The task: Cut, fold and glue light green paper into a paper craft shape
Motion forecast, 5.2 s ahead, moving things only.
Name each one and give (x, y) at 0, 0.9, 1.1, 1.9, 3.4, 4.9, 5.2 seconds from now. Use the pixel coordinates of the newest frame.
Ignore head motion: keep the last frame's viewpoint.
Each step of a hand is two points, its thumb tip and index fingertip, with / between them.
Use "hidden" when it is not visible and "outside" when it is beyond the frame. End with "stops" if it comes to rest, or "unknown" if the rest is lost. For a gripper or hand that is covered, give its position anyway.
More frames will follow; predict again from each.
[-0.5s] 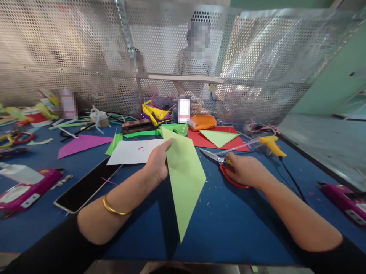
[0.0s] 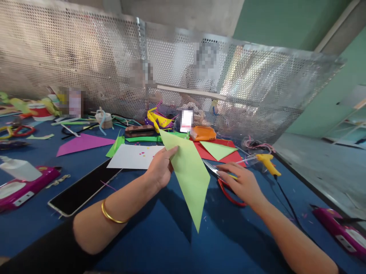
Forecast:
light green paper piece: (190, 173) (201, 153) (201, 152) (205, 153) (181, 215) (196, 162) (188, 148)
left hand: (180, 148)/(181, 145) (193, 158)/(192, 163) (186, 152)/(183, 159) (183, 145)/(178, 140) (206, 177)/(202, 173) (197, 168)/(195, 170) (191, 159)/(189, 162)
right hand: (219, 171)/(216, 169) (218, 165)/(209, 156) (220, 164)/(210, 155) (221, 160)/(222, 168) (216, 160)/(213, 165) (213, 173)/(204, 164) (209, 170)/(208, 171)

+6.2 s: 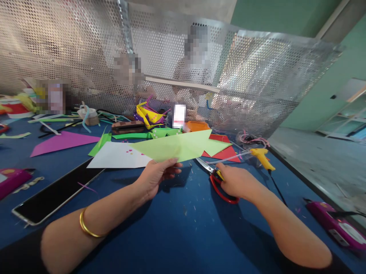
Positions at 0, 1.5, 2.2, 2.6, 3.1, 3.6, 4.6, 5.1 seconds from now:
light green paper piece: (176, 147) (166, 133) (174, 136) (176, 139) (177, 138) (180, 135) (176, 136) (177, 137)
red and yellow scissors: (216, 175) (205, 156) (201, 174) (200, 174) (201, 174) (202, 174) (201, 178) (202, 178)
left hand: (179, 158)/(179, 161) (173, 142)/(172, 144) (179, 145)/(179, 149) (183, 147)/(182, 153) (184, 146)/(186, 151) (185, 145)/(187, 148) (187, 147)/(186, 148) (188, 147)/(187, 150)
right hand: (226, 180)/(219, 169) (203, 160)/(199, 153) (199, 177)/(192, 173) (199, 179)/(191, 176) (206, 180)/(192, 173) (215, 184)/(192, 172) (207, 188)/(190, 176) (209, 188)/(190, 176)

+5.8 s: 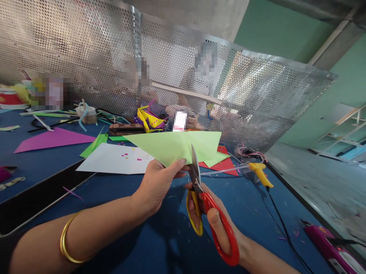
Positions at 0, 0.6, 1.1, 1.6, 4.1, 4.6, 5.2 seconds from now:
right hand: (215, 213)/(189, 190) (212, 210)/(188, 192) (205, 214)/(188, 196) (211, 211)/(189, 194) (203, 198)/(188, 199) (195, 186)/(190, 196) (193, 194)/(187, 195)

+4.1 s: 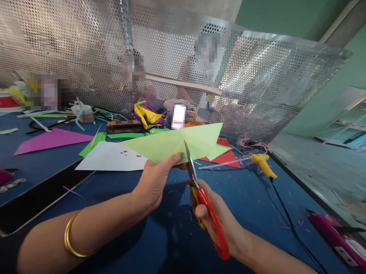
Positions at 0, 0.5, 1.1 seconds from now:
right hand: (200, 192)/(187, 193) (194, 181)/(189, 190) (192, 189)/(187, 190)

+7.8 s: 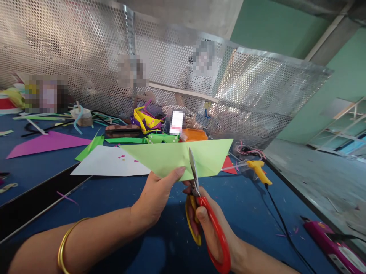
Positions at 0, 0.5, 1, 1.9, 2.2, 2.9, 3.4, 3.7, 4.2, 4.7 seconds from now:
light green paper piece: (181, 158) (181, 159) (181, 159) (160, 141) (169, 149) (189, 171) (184, 201) (169, 222) stops
red and yellow scissors: hidden hidden (199, 200) (220, 184) (224, 179) stops
left hand: (187, 167)/(186, 170) (186, 167)/(185, 172) (187, 167)/(186, 167) (167, 146)/(166, 149) (176, 155)/(175, 158) (197, 179)/(196, 178) (180, 231)/(185, 243) (179, 209)/(181, 211) (179, 212)/(183, 209) (183, 205)/(182, 208)

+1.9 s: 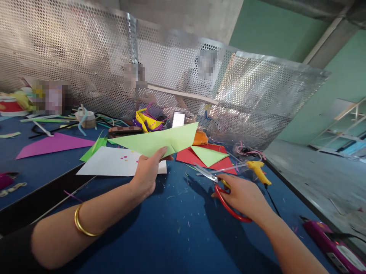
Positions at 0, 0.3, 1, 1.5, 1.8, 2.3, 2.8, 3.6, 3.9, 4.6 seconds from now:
light green paper piece: (162, 142) (170, 150) (189, 171) (185, 199) (170, 220) stops
left hand: (169, 147)/(167, 150) (177, 156)/(176, 158) (197, 178)/(197, 177) (181, 227)/(186, 238) (181, 208)/(182, 210) (180, 210)/(184, 207) (184, 203)/(183, 207) (186, 200)/(184, 205) (185, 200)/(182, 203) (189, 202)/(186, 204)
right hand: (214, 189)/(216, 178) (228, 183)/(225, 177) (214, 188)/(209, 182) (205, 205)/(198, 199) (197, 207)/(198, 209) (195, 206)/(194, 209) (195, 204)/(198, 207) (197, 201)/(202, 206) (197, 200)/(202, 204) (206, 190)/(209, 197)

